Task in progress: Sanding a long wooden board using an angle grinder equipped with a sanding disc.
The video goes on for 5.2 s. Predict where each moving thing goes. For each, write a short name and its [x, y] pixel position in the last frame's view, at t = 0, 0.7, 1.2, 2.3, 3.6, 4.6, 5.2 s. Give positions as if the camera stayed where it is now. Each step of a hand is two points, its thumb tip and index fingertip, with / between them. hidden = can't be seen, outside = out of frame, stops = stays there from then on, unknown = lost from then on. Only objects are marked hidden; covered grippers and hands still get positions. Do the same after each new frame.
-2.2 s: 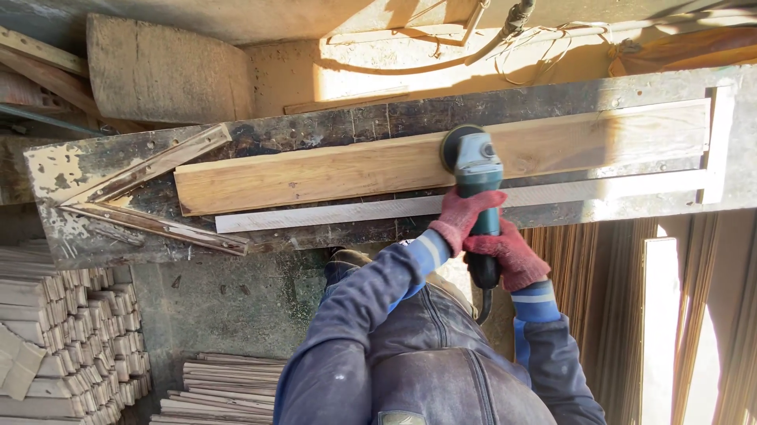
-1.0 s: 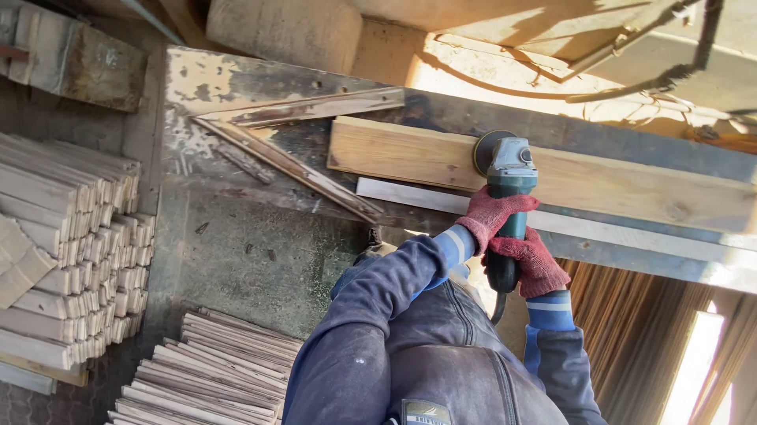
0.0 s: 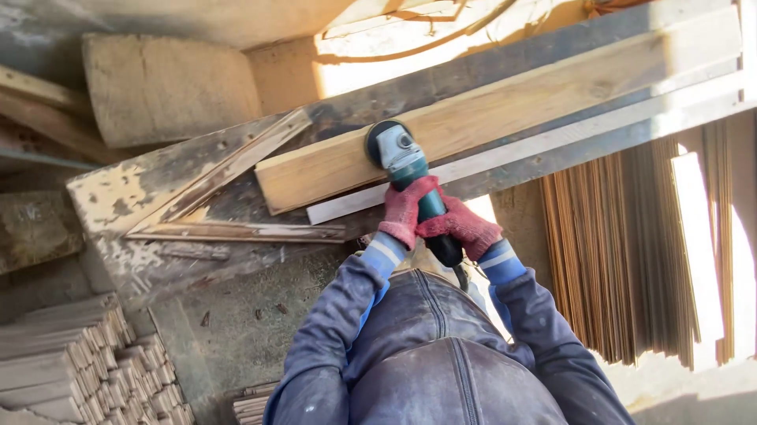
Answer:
teal angle grinder with sanding disc: [412, 182] [575, 135] [507, 152] [331, 218] [368, 217] [327, 216] [333, 209]
left hand: [438, 174]/[419, 174] [612, 137]/[576, 132] [539, 153]/[513, 147] [354, 201]/[346, 206] [387, 204]/[379, 201] [342, 199]/[343, 200] [348, 199]/[343, 195]
right hand: [417, 230]/[420, 211] [561, 183]/[562, 170] [495, 207]/[497, 188] [341, 273]/[344, 245] [387, 266]/[390, 245] [348, 267]/[352, 243] [351, 264]/[355, 240]

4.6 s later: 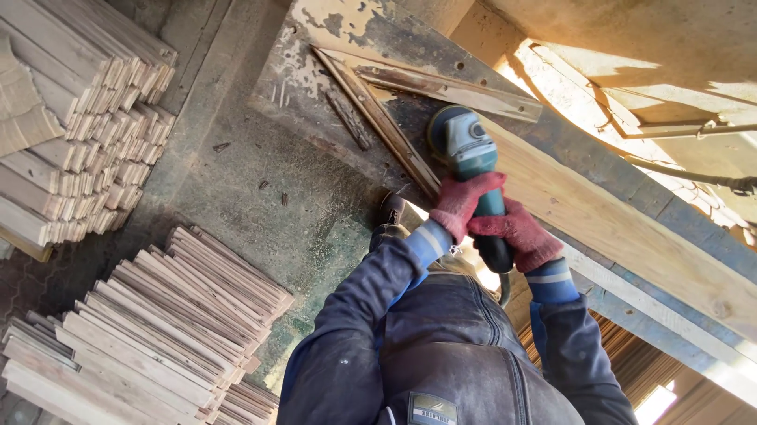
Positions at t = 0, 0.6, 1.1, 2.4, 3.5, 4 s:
teal angle grinder with sanding disc: [478, 172] [494, 173] [497, 172] [482, 179] [615, 229] [582, 217]
left hand: [507, 172]/[485, 172] [515, 178]/[500, 169] [521, 176]/[505, 167] [509, 184]/[493, 179] [641, 246]/[618, 227] [609, 232]/[586, 212]
right hand: [465, 226]/[474, 212] [472, 227]/[481, 212] [475, 227]/[483, 211] [465, 235]/[475, 218] [583, 250]/[584, 248] [550, 246]/[553, 239]

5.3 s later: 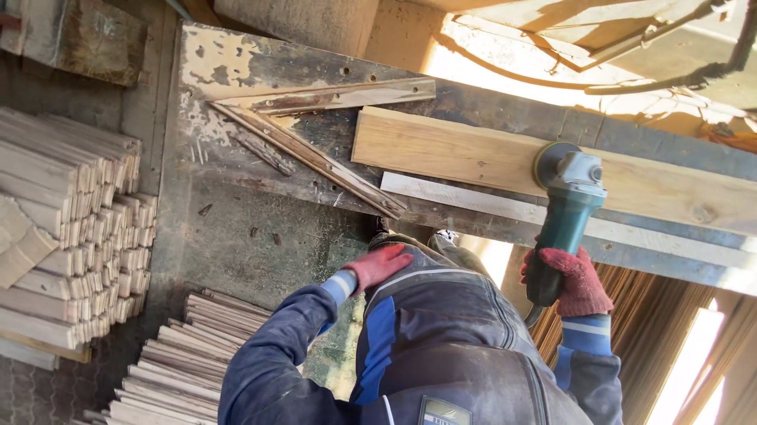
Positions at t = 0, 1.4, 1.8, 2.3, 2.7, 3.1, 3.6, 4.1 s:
teal angle grinder with sanding disc: [567, 215] [442, 187] [404, 164] [416, 177] [414, 169] [395, 157] [552, 185] [606, 200]
left hand: [412, 257]/[403, 250] [373, 253]/[368, 251] [432, 170]/[419, 163] [445, 184]/[433, 172] [443, 176]/[429, 166] [428, 164]/[413, 157] [572, 202]/[557, 182] [630, 221]/[610, 199]
right hand: [538, 251]/[538, 237] [429, 233]/[440, 215] [397, 217]/[404, 196] [398, 232]/[408, 212] [399, 226]/[407, 206] [383, 212]/[391, 194] [523, 222]/[533, 210] [576, 226]/[585, 214]

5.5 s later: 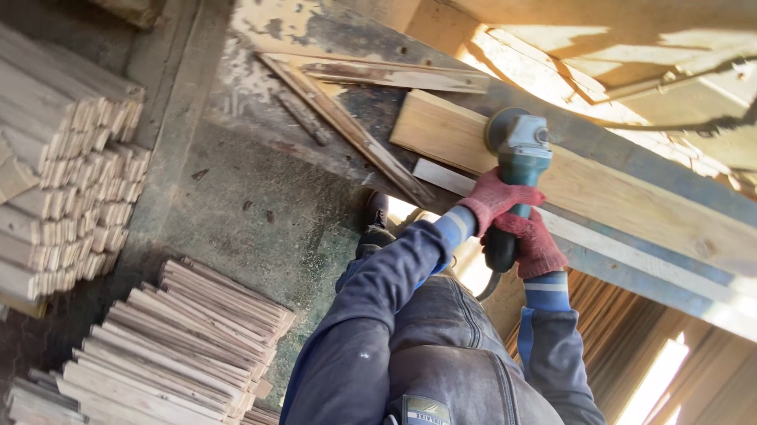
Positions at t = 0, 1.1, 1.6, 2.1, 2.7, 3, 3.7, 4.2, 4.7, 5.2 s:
teal angle grinder with sanding disc: [517, 181] [581, 216] [458, 176] [485, 178] [578, 221] [496, 191] [528, 205] [533, 203] [617, 241] [517, 204]
left hand: [544, 200]/[527, 180] [598, 237]/[581, 218] [486, 192]/[469, 179] [511, 196]/[492, 179] [593, 242]/[581, 224] [522, 209]/[503, 193] [547, 228]/[533, 209] [549, 221]/[534, 204] [632, 264]/[619, 243] [542, 229]/[521, 207]
right hand: [484, 220]/[496, 209] [551, 250]/[560, 239] [439, 227]/[446, 211] [461, 227]/[469, 212] [547, 256]/[554, 244] [476, 239]/[483, 224] [497, 244]/[508, 227] [503, 241]/[514, 220] [581, 260]/[592, 251] [485, 250]/[495, 233]

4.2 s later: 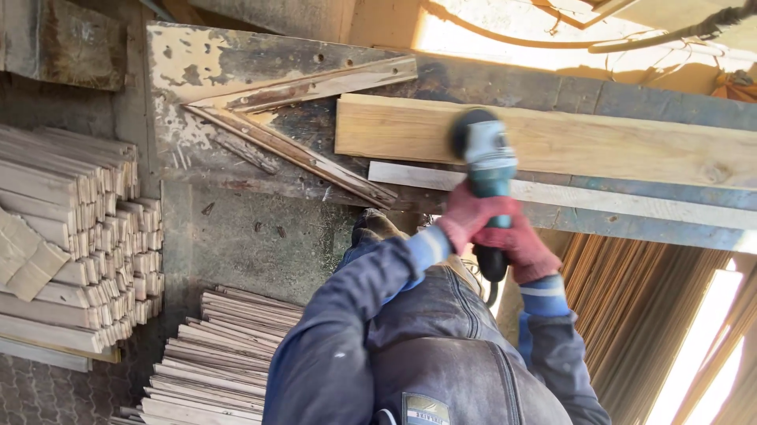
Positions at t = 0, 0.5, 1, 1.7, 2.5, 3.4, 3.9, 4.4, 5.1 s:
teal angle grinder with sanding disc: [491, 187] [592, 202] [474, 193] [442, 178] [707, 189] [446, 168] [472, 169] [444, 171] [397, 160]
left hand: [514, 199]/[499, 183] [614, 223]/[601, 200] [505, 212]/[485, 190] [472, 193]/[452, 179] [722, 215]/[699, 191] [477, 178]/[458, 165] [506, 181]/[486, 163] [477, 180]/[459, 167] [432, 164]/[416, 156]
right hand: [463, 237]/[474, 210] [554, 235]/[566, 220] [449, 250]/[459, 228] [424, 228]/[435, 210] [670, 217]/[680, 209] [433, 225]/[441, 203] [456, 224]/[463, 205] [431, 228]/[439, 208] [383, 210]/[395, 194]

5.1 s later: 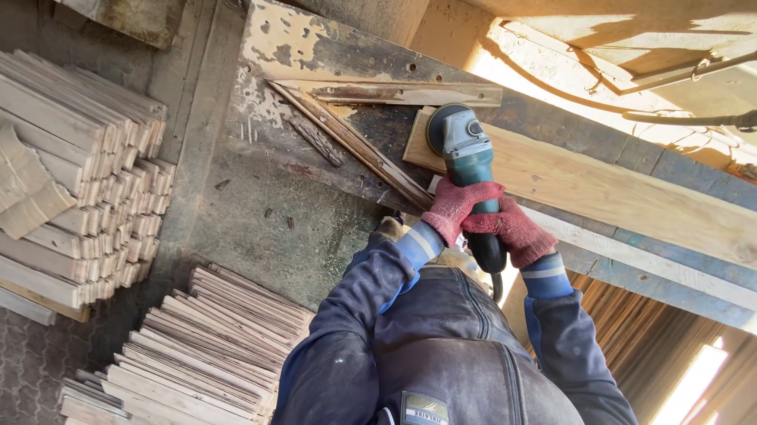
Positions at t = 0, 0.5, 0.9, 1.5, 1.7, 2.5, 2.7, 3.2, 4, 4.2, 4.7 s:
teal angle grinder with sanding disc: [471, 177] [479, 174] [629, 216] outside [738, 253] [473, 182] [457, 183] [661, 231] [706, 261] [657, 244] [487, 203]
left hand: [504, 187]/[484, 175] [509, 186]/[486, 172] [650, 241]/[623, 216] outside/[752, 264] outside/[726, 250] [503, 191]/[480, 176] [490, 185]/[459, 175] [669, 252]/[648, 229] [726, 286]/[697, 258] [682, 266]/[654, 240] [517, 216]/[498, 199]
right hand: [456, 224]/[465, 210] [469, 224]/[476, 206] [602, 262]/[607, 247] [730, 295]/[734, 283] [704, 285]/[709, 270] [463, 231]/[468, 212] [454, 234]/[458, 210] [641, 268]/[645, 257] [676, 297]/[681, 282] [621, 284]/[627, 271] [473, 253]/[479, 237]

